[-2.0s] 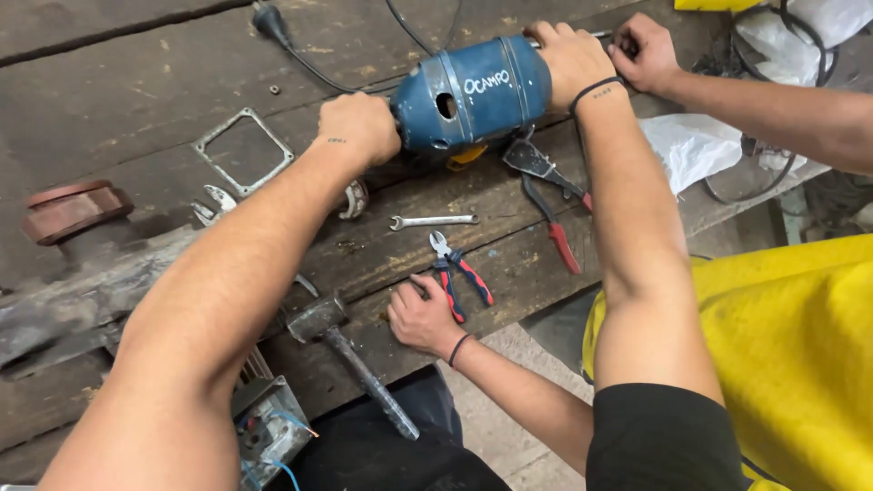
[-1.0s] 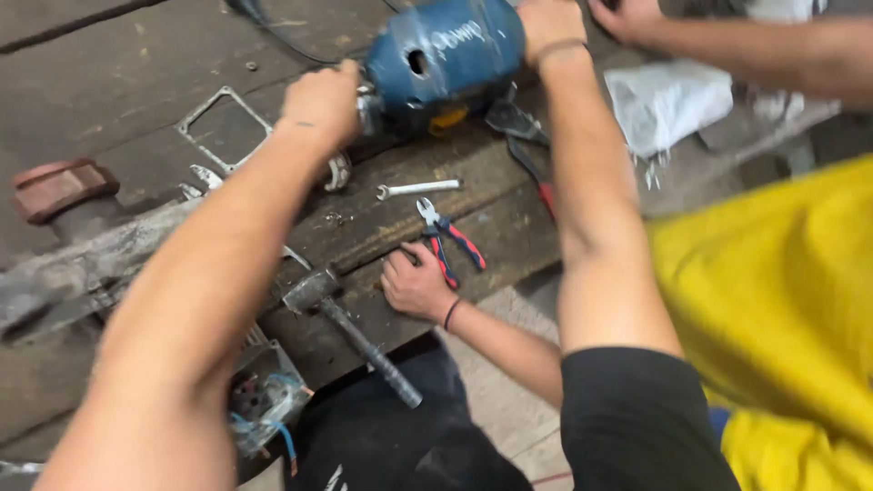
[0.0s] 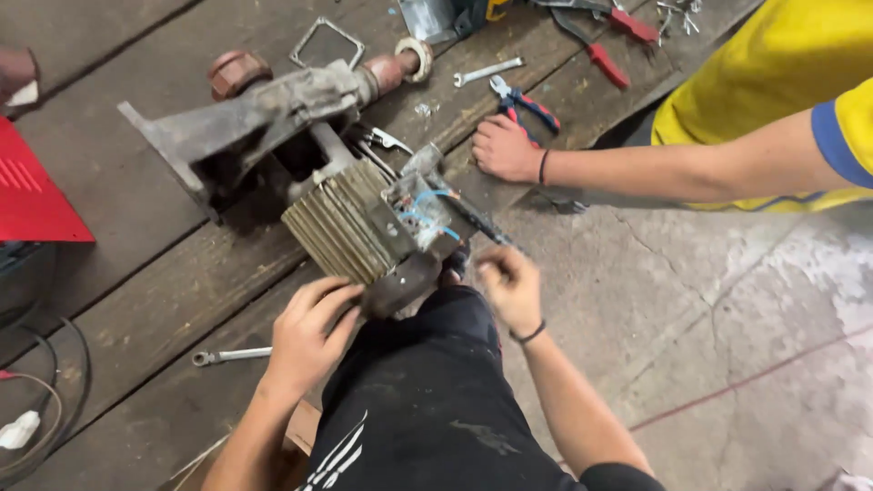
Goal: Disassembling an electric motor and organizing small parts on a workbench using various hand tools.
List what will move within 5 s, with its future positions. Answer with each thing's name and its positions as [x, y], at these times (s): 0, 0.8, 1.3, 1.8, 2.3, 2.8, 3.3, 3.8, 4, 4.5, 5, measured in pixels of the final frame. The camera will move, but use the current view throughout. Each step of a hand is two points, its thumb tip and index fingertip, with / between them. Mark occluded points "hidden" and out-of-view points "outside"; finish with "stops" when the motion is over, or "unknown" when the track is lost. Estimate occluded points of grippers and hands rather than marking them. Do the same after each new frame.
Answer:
hand rivet gun with red handles: [593, 25] [593, 25] [593, 25] [593, 25] [574, 22] [633, 144] [533, 338] [519, 387] [500, 395] [430, 387] [405, 370]
left hand: [356, 306]/[361, 287] [393, 288]/[395, 281] [390, 297]/[397, 276] [392, 290]/[396, 285] [396, 291]/[396, 284] [404, 299]/[398, 279] [495, 386]/[496, 320] [493, 405]/[484, 350] [483, 383]/[482, 330] [413, 322]/[445, 308] [395, 317]/[438, 284]
right hand: [484, 255]/[480, 251] [402, 303]/[405, 297] [440, 265]/[443, 259] [672, 36]/[628, 42] [567, 42]/[579, 36] [620, 143]/[609, 185] [513, 361]/[501, 343] [527, 447]/[503, 384] [502, 449]/[482, 398] [410, 451]/[421, 387] [368, 421]/[391, 366]

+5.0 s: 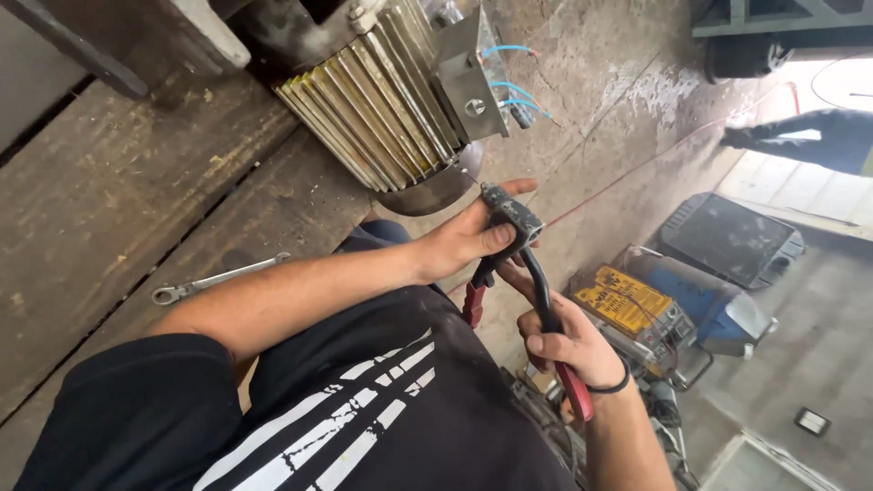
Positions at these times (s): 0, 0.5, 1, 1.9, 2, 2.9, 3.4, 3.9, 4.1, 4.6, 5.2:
hand rivet gun with red handles: [518, 280] [503, 270] [517, 259] [497, 258] [495, 257] [484, 254] [486, 258] [493, 255] [501, 255] [490, 248] [493, 256]
left hand: [512, 229]/[533, 179] [506, 220]/[529, 184] [502, 204]/[528, 209] [483, 194]/[509, 199] [483, 197]/[509, 199] [495, 211]/[513, 243] [502, 208]/[516, 246] [491, 216]/[509, 241] [494, 208]/[513, 231] [490, 199]/[524, 228] [500, 192]/[528, 224]
right hand: [522, 343]/[498, 277] [516, 329]/[493, 284] [532, 294]/[525, 305] [516, 350]/[481, 295] [513, 349]/[482, 293] [482, 321]/[453, 307] [458, 314]/[463, 318] [518, 344]/[540, 366] [539, 346]/[569, 366] [508, 338]/[508, 317] [517, 356]/[478, 290]

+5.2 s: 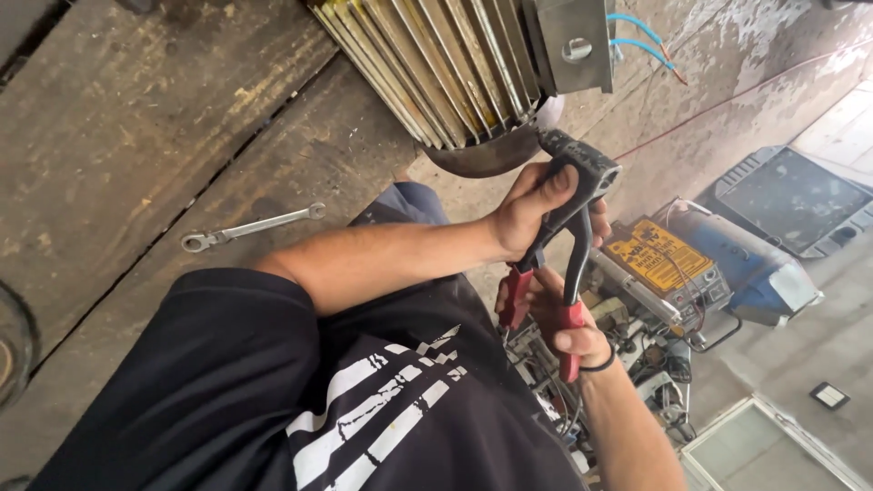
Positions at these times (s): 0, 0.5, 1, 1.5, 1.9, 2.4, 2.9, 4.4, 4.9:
hand rivet gun with red handles: [559, 245] [557, 243] [551, 238] [569, 242] [583, 247] [571, 243] [563, 247] [600, 175] [678, 250]
left hand: [578, 169]/[605, 208] [578, 170]/[603, 209] [577, 173]/[595, 211] [575, 189]/[582, 220] [588, 189]/[591, 218] [581, 201]/[576, 211] [570, 177]/[594, 210] [576, 193]/[567, 189] [658, 246]/[645, 255]
right hand: [565, 349]/[528, 271] [534, 323]/[504, 288] [504, 287]/[503, 304] [577, 334]/[602, 364] [604, 343]/[643, 369] [626, 364]/[600, 351] [569, 352]/[533, 274] [567, 239]/[556, 247] [627, 301]/[611, 306]

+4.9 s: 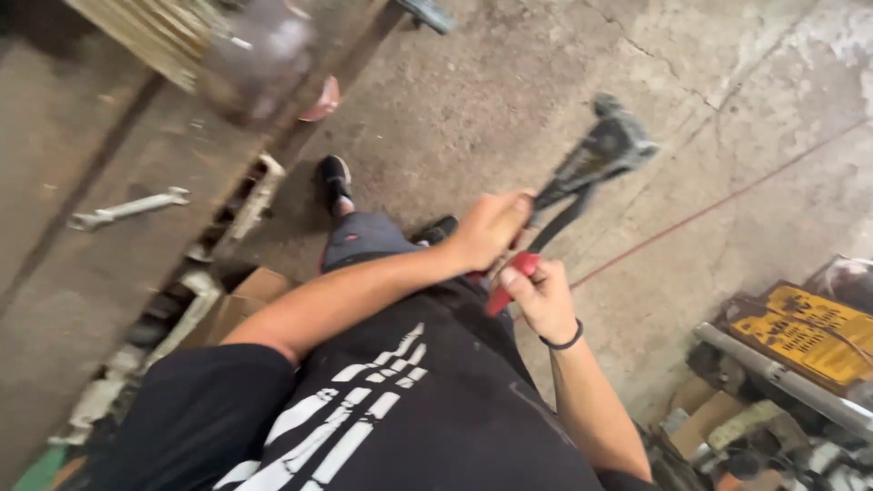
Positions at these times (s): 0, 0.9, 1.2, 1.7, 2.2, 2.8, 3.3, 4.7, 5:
hand rivet gun with red handles: [566, 202] [602, 222] [601, 234] [603, 247] [590, 231] [501, 246] [286, 231] outside outside
left hand: [525, 195]/[533, 219] [576, 228]/[573, 254] [579, 238]/[582, 279] [581, 246]/[576, 266] [549, 243]/[559, 262] [493, 265]/[489, 237] [295, 257]/[276, 216] outside outside
right hand: [513, 277]/[510, 293] [583, 379]/[582, 341] [606, 352]/[600, 329] [585, 412]/[583, 389] [553, 403]/[540, 381] [492, 382]/[497, 375] [430, 296]/[440, 293] outside outside

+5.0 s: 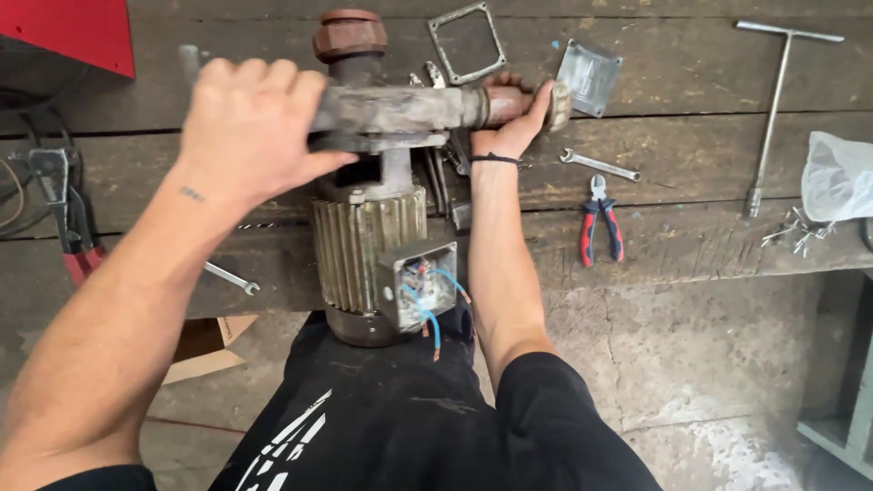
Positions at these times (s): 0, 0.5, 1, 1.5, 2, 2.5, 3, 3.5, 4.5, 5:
finned electric motor with pump housing: [371, 198] [305, 212] [304, 184] [312, 198] stops
left hand: [354, 164]/[294, 95] [161, 241]/[118, 149] [257, 289]/[215, 264] [247, 353]/[239, 340] [405, 290]/[416, 303] [387, 323]/[389, 345] [413, 316]/[410, 317] [320, 273]/[331, 278] [325, 263]/[318, 276] [314, 266]/[317, 266]
right hand: [549, 85]/[523, 85] [445, 48]/[422, 65] [112, 231]/[167, 224] [328, 319]/[332, 277] [432, 309]/[438, 310] [446, 314]/[449, 332] [455, 328]/[477, 346] [405, 296]/[418, 312] [394, 227]/[399, 217] [295, 200]/[272, 177]

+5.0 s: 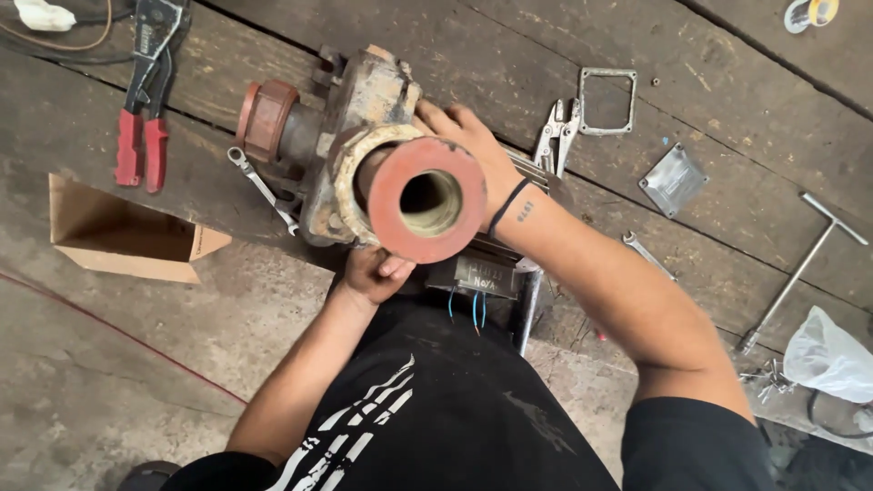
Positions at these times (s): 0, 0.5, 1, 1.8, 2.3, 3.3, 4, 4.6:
left hand: [381, 236]/[388, 238] [394, 236]/[399, 227] [390, 235]/[403, 234] [389, 230]/[393, 231] [395, 246]/[383, 262] [379, 205]/[400, 242] [421, 302]/[417, 295] [476, 319]/[478, 314]
right hand: [419, 174]/[407, 144] [461, 155]/[430, 119] [477, 193]/[464, 140] [412, 195]/[407, 137] [394, 188]/[390, 127] [394, 207]/[410, 143] [529, 277]/[527, 261] [490, 326]/[490, 316]

